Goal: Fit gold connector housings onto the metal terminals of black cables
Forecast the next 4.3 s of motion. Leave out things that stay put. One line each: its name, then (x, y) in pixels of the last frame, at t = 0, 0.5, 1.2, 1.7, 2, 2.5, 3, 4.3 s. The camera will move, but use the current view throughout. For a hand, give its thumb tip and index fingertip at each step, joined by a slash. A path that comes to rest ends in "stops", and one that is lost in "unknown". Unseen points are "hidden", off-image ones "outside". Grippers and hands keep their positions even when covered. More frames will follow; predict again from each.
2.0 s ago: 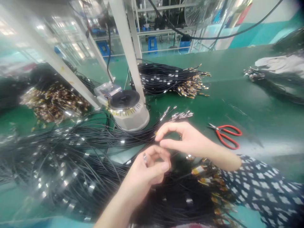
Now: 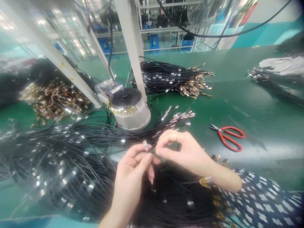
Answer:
black cable with metal plug: (146, 146) (151, 148) (151, 149) (150, 146) (149, 145) (151, 147) (153, 149) hidden
left hand: (154, 152)/(151, 149) (155, 155)/(157, 145) (156, 155)/(157, 144) (155, 153)/(152, 156) (155, 152)/(152, 156) (156, 153)/(154, 157) (160, 155)/(155, 158) (156, 183)/(165, 176)
right hand: (156, 151)/(159, 154) (153, 150)/(156, 154) (153, 149)/(156, 153) (155, 144)/(154, 150) (157, 138)/(152, 142) (153, 147)/(155, 151) (155, 148)/(155, 152) (182, 207)/(165, 170)

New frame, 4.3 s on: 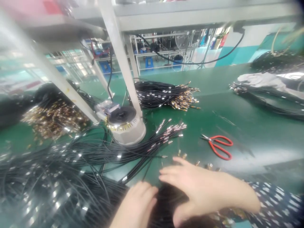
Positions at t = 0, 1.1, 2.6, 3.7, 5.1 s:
bunch of black cables with metal plugs: (140, 166) (147, 155) (155, 143) (141, 166) (131, 173)
left hand: (152, 200)/(161, 192) (149, 167)/(144, 168) (150, 160)/(151, 155) (141, 175)/(146, 173) (131, 148)/(134, 163)
right hand: (175, 221)/(159, 184) (167, 192)/(159, 182) (165, 138)/(157, 132) (139, 194)/(138, 212) (143, 191)/(133, 217)

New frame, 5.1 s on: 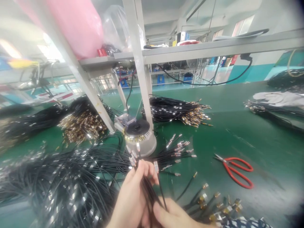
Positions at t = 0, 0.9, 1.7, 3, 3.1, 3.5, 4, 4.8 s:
bunch of black cables with metal plugs: (145, 184) (133, 187) (118, 184) (120, 183) (120, 183) (118, 184) (121, 196) (121, 204)
small gold connector wrap: hidden hidden hidden hidden hidden (136, 140) (149, 179) (143, 187)
left hand: (147, 158)/(149, 173) (155, 191)/(151, 193) (138, 181)/(138, 186) (140, 181)/(138, 188) (139, 181)/(137, 187) (139, 181)/(138, 186) (141, 186)/(141, 177) (144, 194)/(144, 181)
right hand: (156, 203)/outside outside (143, 151)/(146, 156) (139, 140)/(143, 137) (138, 141)/(143, 138) (135, 139)/(142, 133) (149, 182)/(153, 187) (144, 191)/(149, 192)

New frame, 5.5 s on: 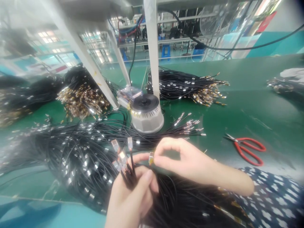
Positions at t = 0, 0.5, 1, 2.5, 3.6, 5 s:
bunch of black cables with metal plugs: (129, 175) (126, 175) (129, 171) (148, 172) (131, 171) (133, 175)
small gold connector wrap: (151, 161) (149, 160) (150, 166) hidden (291, 202) (291, 202)
small gold connector wrap: hidden hidden hidden hidden (168, 166) (160, 167)
left hand: (152, 169)/(149, 157) (151, 166)/(146, 164) (150, 165)/(150, 173) (169, 167)/(175, 185) (163, 167)/(158, 160) (161, 168)/(162, 156)
right hand: (154, 160)/(157, 165) (152, 162)/(153, 162) (151, 161)/(152, 167) (154, 150)/(155, 152) (172, 157)/(171, 163) (161, 165)/(166, 171)

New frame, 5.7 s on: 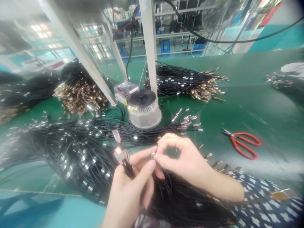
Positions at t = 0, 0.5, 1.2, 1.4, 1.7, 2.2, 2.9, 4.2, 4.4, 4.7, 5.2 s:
bunch of black cables with metal plugs: (128, 168) (127, 163) (127, 162) (127, 162) (129, 163) (132, 160) (127, 167) (131, 173) (132, 173) (130, 172) (128, 168)
small gold connector wrap: (154, 158) (152, 155) (153, 156) (152, 157) (153, 160) (189, 191) stops
small gold connector wrap: hidden hidden (156, 136) (154, 138) (155, 137) (158, 134) hidden (171, 176) (170, 173) (167, 162) (163, 148)
left hand: (155, 159)/(157, 150) (157, 159)/(152, 160) (157, 161)/(154, 165) (158, 162)/(151, 166) (158, 163)/(154, 170) (157, 158)/(160, 166) (154, 160)/(155, 163) (161, 164)/(159, 165) (168, 168)/(160, 176) (162, 163)/(156, 171) (152, 157)/(153, 165)
right hand: (156, 157)/(162, 163) (155, 155)/(157, 159) (153, 155)/(157, 159) (153, 157)/(155, 160) (150, 163)/(153, 158) (170, 143)/(174, 167) (152, 154)/(157, 155) (172, 161)/(169, 162) (169, 164)/(168, 165) (163, 154)/(160, 154) (162, 148)/(165, 154)

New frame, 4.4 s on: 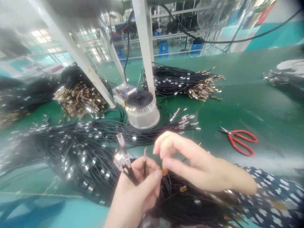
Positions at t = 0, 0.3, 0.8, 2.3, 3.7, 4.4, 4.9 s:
bunch of black cables with metal plugs: (129, 172) (127, 171) (126, 167) (127, 167) (127, 163) (130, 160) (135, 156)
small gold connector wrap: (165, 170) (162, 160) (160, 147) (146, 155) (145, 153) (149, 159) (151, 156)
left hand: (164, 167)/(158, 174) (158, 162)/(153, 170) (149, 156)/(150, 164) (148, 156)/(151, 148) (146, 155)/(150, 169) (152, 159)/(152, 171) (151, 156)/(151, 161)
right hand: (165, 162)/(163, 163) (160, 153)/(157, 153) (159, 147)/(162, 153) (148, 155)/(153, 157) (146, 151)/(148, 155) (147, 160)/(151, 159) (150, 158)/(150, 160)

